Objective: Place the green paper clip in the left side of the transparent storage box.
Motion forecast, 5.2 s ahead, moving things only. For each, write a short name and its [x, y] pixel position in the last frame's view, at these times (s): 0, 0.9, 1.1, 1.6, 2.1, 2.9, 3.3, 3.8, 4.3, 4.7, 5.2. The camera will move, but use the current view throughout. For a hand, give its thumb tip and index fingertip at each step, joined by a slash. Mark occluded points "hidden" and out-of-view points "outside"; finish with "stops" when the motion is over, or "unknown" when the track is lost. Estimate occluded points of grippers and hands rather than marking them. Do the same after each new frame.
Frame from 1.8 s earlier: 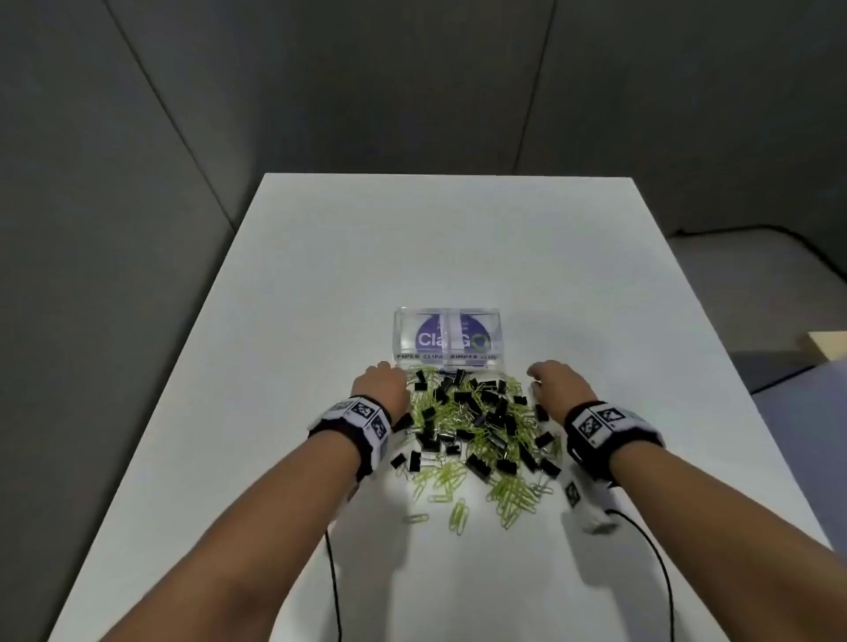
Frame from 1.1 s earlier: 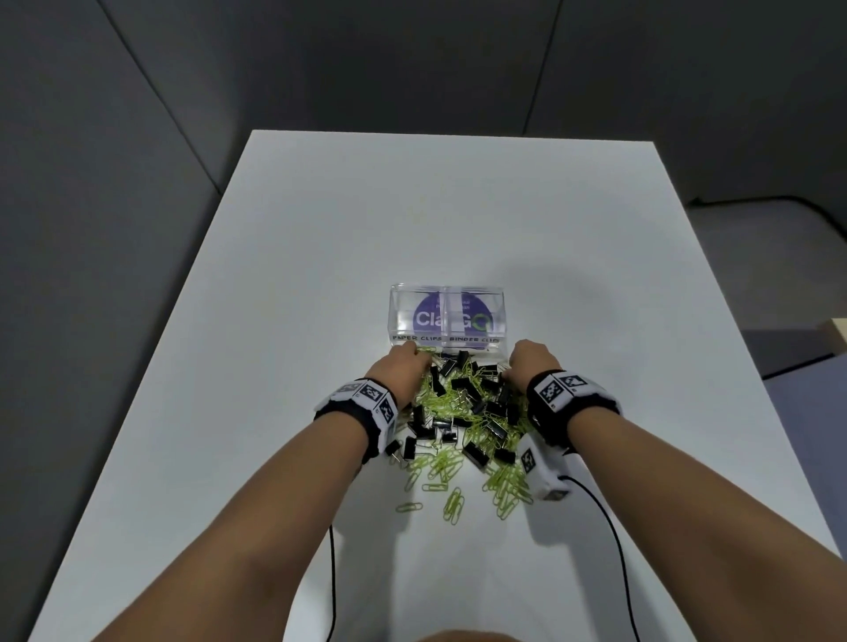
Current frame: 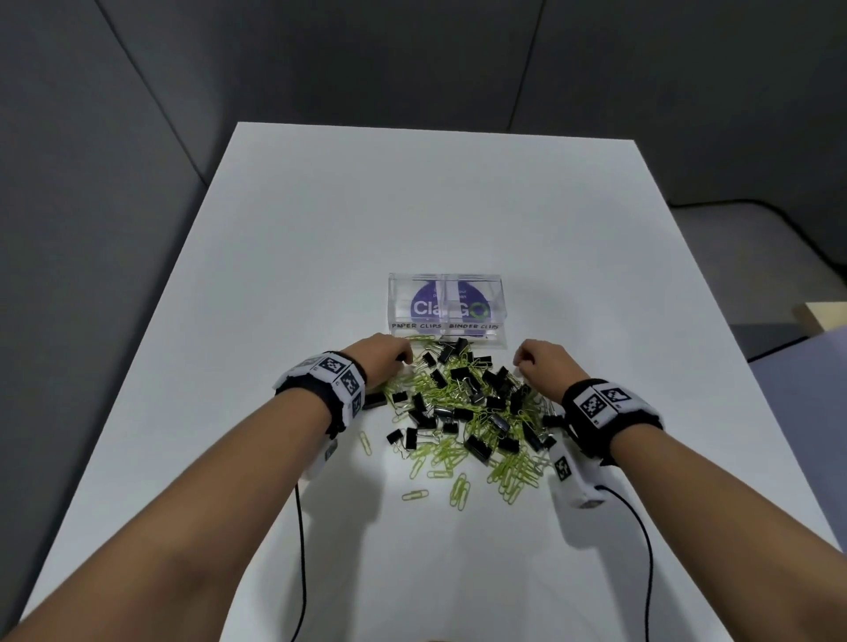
left hand: [398, 357]/[408, 355] [401, 363]/[388, 353] [391, 373]/[386, 365] [390, 380]/[385, 371] [391, 372]/[385, 372] [392, 360]/[400, 366] [421, 351]/[417, 347] [416, 353]/[410, 349] [416, 361]/[422, 344] [417, 360]/[409, 354] [411, 358]/[402, 360]
right hand: [525, 357]/[517, 363] [508, 378]/[515, 384] [498, 377]/[509, 389] [514, 366]/[514, 365] [503, 363]/[505, 370] [515, 370]/[518, 366] [513, 372]/[516, 370] [486, 346]/[492, 353] [488, 365]/[467, 345] [462, 341]/[477, 347] [503, 357]/[511, 355]

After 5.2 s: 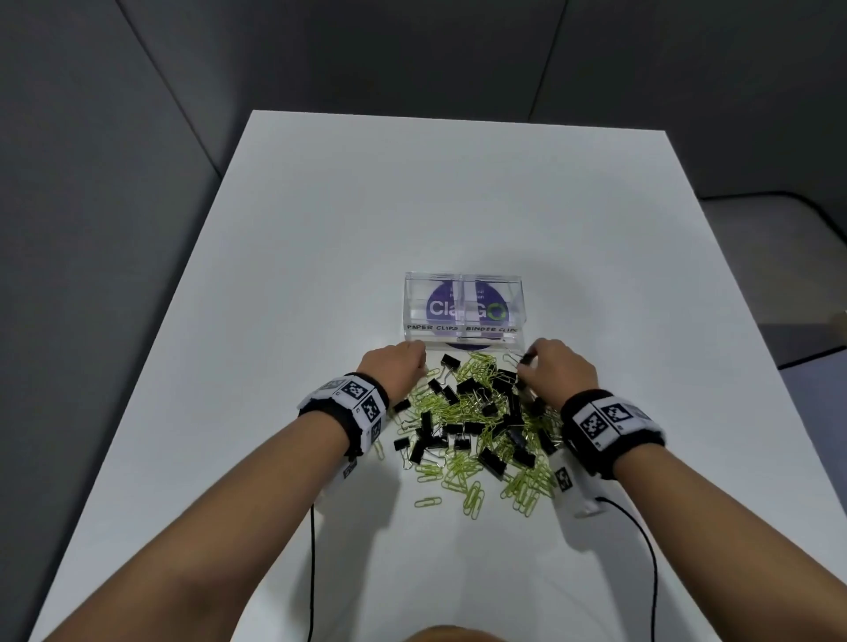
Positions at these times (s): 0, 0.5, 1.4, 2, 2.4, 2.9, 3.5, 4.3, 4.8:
bunch of green paper clips: hidden hidden hidden hidden hidden hidden hidden [399, 283] [412, 296]
left hand: [425, 361]/[416, 363] [464, 355]/[460, 349] [454, 369]/[446, 365] [410, 331]/[425, 330] [407, 312]/[405, 319] [468, 380]/[459, 356] [484, 366]/[477, 358] [396, 283]/[383, 285] [441, 298]/[433, 299]
right hand: [521, 362]/[529, 359] [486, 350]/[479, 344] [495, 368]/[497, 366] [464, 322]/[473, 327] [448, 368]/[457, 375] [498, 368]/[492, 365] [507, 380]/[512, 384] [438, 280]/[436, 288] [488, 326]/[481, 328]

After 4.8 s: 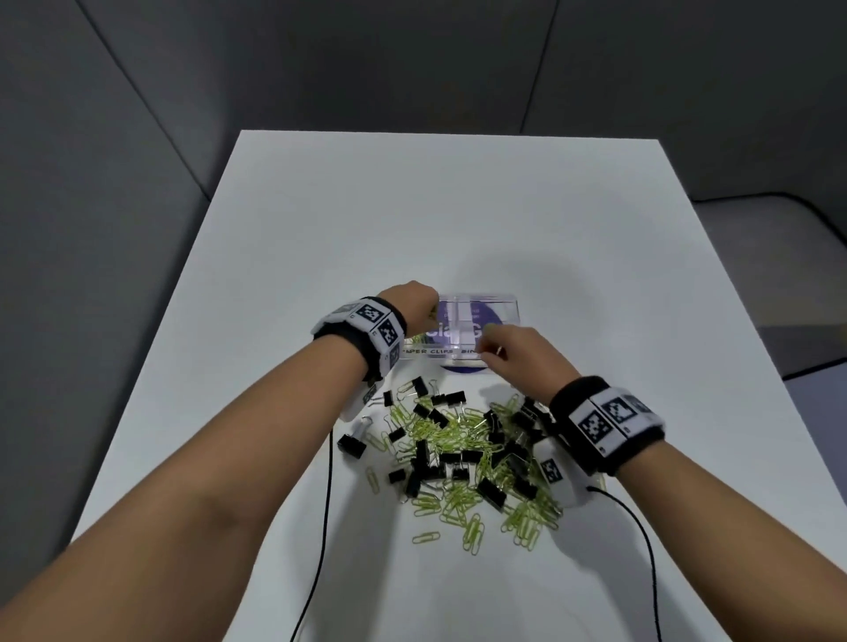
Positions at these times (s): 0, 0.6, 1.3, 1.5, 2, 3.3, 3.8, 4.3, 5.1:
bunch of green paper clips: [404, 319] [419, 334] stops
small black binder clip: hidden hidden hidden [407, 394] [388, 367] stops
left hand: [435, 321]/[426, 320] [449, 399]/[463, 392] [427, 389]/[453, 374] [405, 382]/[427, 362] [468, 426]/[472, 401] [438, 416]/[454, 409] [441, 396]/[435, 401] [445, 395]/[436, 393] [453, 436]/[445, 412]
right hand: [483, 350]/[476, 352] [484, 438]/[487, 409] [489, 384]/[477, 377] [484, 381]/[470, 361] [494, 413]/[486, 399] [497, 433]/[497, 428] [513, 380]/[503, 386] [502, 438]/[507, 393] [506, 423]/[505, 412]

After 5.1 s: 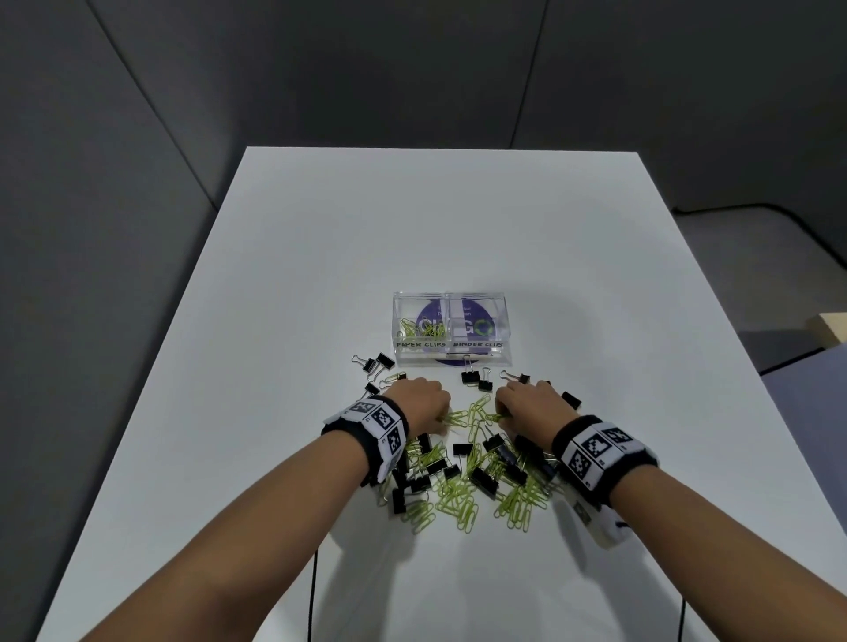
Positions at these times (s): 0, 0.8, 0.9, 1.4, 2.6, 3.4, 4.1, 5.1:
left hand: [447, 424]/[440, 402] [420, 366]/[416, 368] [413, 342]/[401, 348] [409, 292]/[405, 296] [485, 386]/[487, 370] [461, 400]/[471, 391] [452, 384]/[456, 386] [407, 404]/[376, 412]
right hand: [497, 411]/[497, 402] [468, 368]/[470, 370] [452, 338]/[456, 340] [430, 293]/[428, 296] [509, 406]/[511, 392] [495, 406]/[501, 397] [496, 401]/[491, 404] [461, 396]/[465, 394]

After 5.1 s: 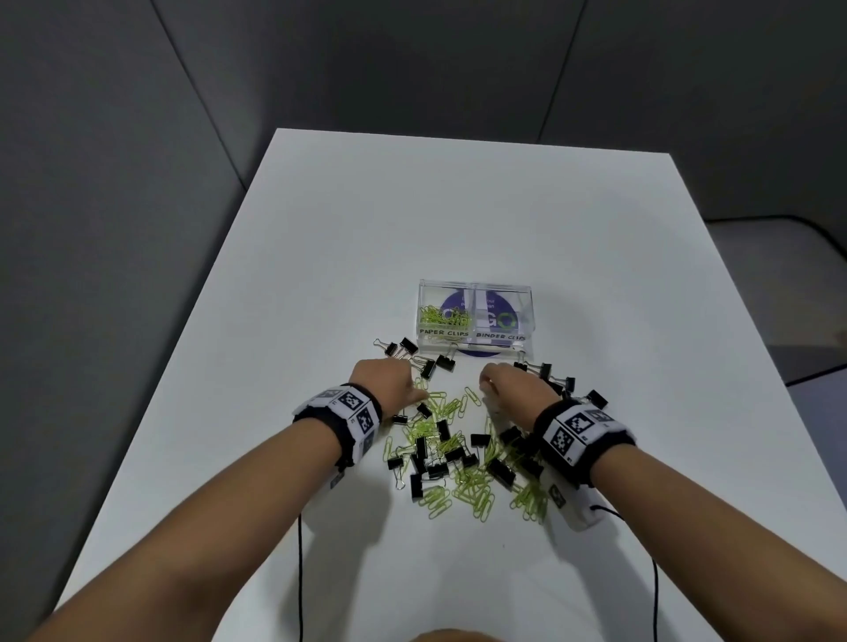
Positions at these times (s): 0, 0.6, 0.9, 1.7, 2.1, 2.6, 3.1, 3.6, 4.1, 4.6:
left hand: [428, 391]/[396, 397] [429, 391]/[424, 394] [415, 376]/[420, 372] [418, 387]/[412, 382] [419, 393]/[417, 389] [421, 396]/[420, 392] [422, 396]/[425, 392] [427, 304]/[430, 305] [441, 297]/[447, 301] [437, 374]/[435, 355]
right hand: [482, 387]/[485, 385] [448, 409]/[456, 402] [461, 406]/[467, 403] [437, 404]/[436, 395] [447, 401]/[452, 399] [499, 387]/[492, 392] [467, 414]/[473, 408] [460, 316]/[467, 330] [472, 293]/[469, 297] [464, 367]/[436, 343]

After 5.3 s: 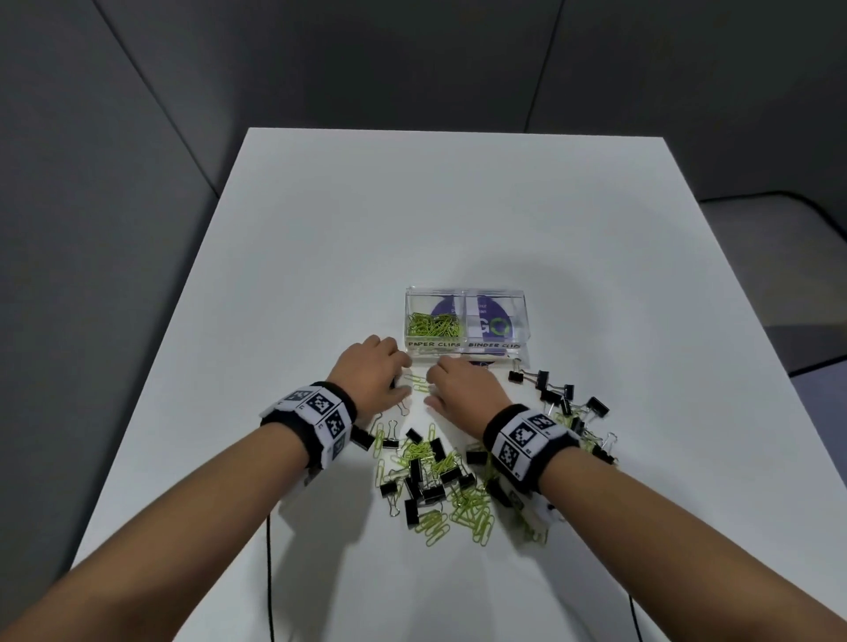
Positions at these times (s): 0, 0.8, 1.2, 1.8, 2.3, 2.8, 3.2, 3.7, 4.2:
left hand: [412, 382]/[411, 357] [399, 387]/[410, 378] [392, 427]/[371, 427] [419, 416]/[411, 416] [405, 437]/[400, 409] [390, 463]/[405, 432] [409, 452]/[404, 431] [421, 415]/[403, 416] [450, 453]/[425, 428]
right hand: [425, 393]/[431, 376] [455, 407]/[457, 406] [443, 427]/[442, 423] [473, 433]/[482, 426] [508, 383]/[515, 385] [455, 439]/[448, 419] [457, 428]/[444, 420] [476, 409]/[477, 405] [496, 399]/[490, 400]

